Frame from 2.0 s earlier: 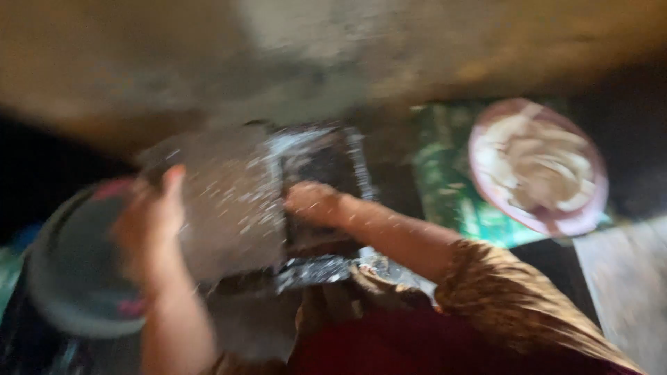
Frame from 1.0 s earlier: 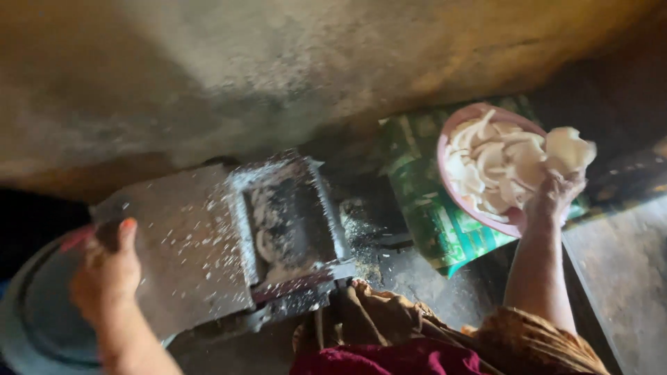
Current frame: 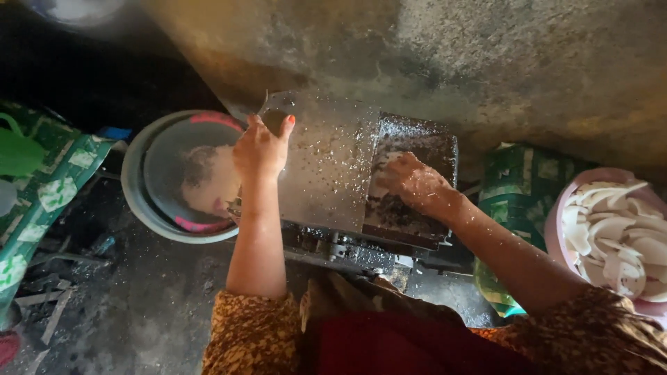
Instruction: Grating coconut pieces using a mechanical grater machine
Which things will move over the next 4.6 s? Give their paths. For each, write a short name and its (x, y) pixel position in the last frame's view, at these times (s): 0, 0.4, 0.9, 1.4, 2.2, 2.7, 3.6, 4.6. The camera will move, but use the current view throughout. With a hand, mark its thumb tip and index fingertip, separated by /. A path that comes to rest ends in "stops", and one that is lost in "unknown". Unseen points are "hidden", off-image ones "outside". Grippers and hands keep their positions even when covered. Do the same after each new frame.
bunch of rounded coconut pieces: hidden hidden hidden hidden hidden (631, 276) (421, 189) (391, 177)
right hand: (389, 186)/(381, 181) (385, 185)/(383, 186) (396, 178)/(399, 178) (379, 179)/(386, 169) (451, 184)/(450, 184) (610, 277)/(643, 264) (438, 194)/(415, 182) (399, 190)/(390, 159)

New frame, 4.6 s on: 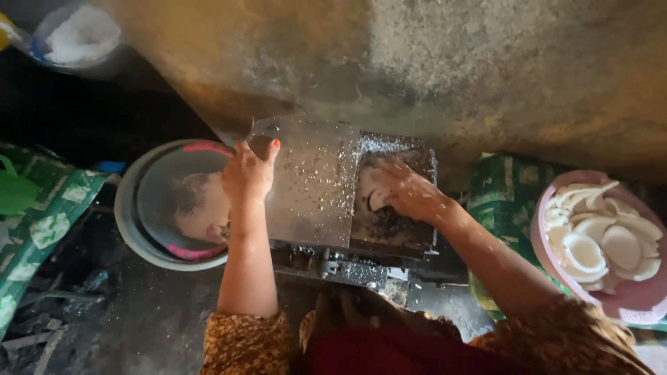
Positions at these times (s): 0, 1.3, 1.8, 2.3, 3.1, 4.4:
cup-shaped coconut piece: (584, 253) (584, 253) (584, 253) (584, 253) (587, 251) (364, 184)
right hand: (382, 201)/(371, 172) (382, 200)/(387, 190) (370, 204)/(380, 195) (367, 197)/(363, 185) (566, 254)/(572, 236) (363, 197)/(368, 176)

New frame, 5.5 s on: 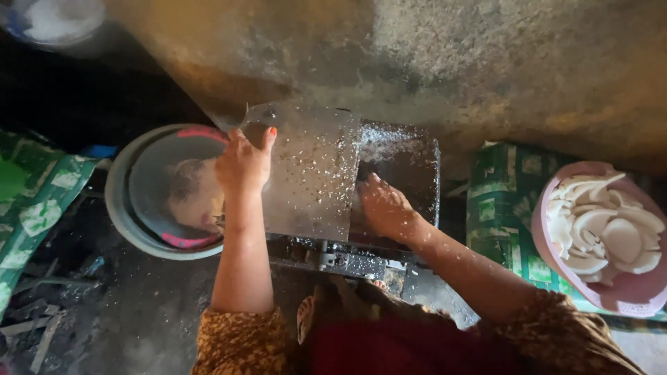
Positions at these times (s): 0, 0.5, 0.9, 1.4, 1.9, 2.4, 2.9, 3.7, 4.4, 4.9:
curved white coconut slice: hidden hidden hidden hidden hidden hidden (600, 213) (497, 171) (415, 177) (368, 181)
right hand: (364, 212)/(364, 195) (372, 199)/(372, 185) (374, 202)/(376, 192) (364, 207)/(369, 194) (362, 194)/(362, 189) (353, 181)/(350, 175) (590, 217)/(590, 205) (500, 194)/(508, 173) (365, 180)/(368, 175) (379, 192)/(378, 175)

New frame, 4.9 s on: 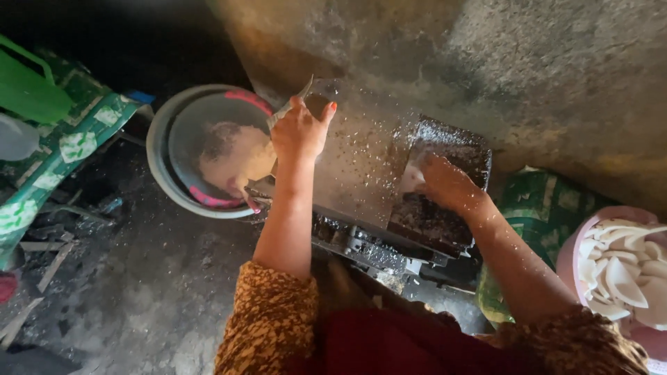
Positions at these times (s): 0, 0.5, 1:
right hand: (422, 190)/(424, 173) (402, 184)/(408, 174) (421, 193)/(425, 184)

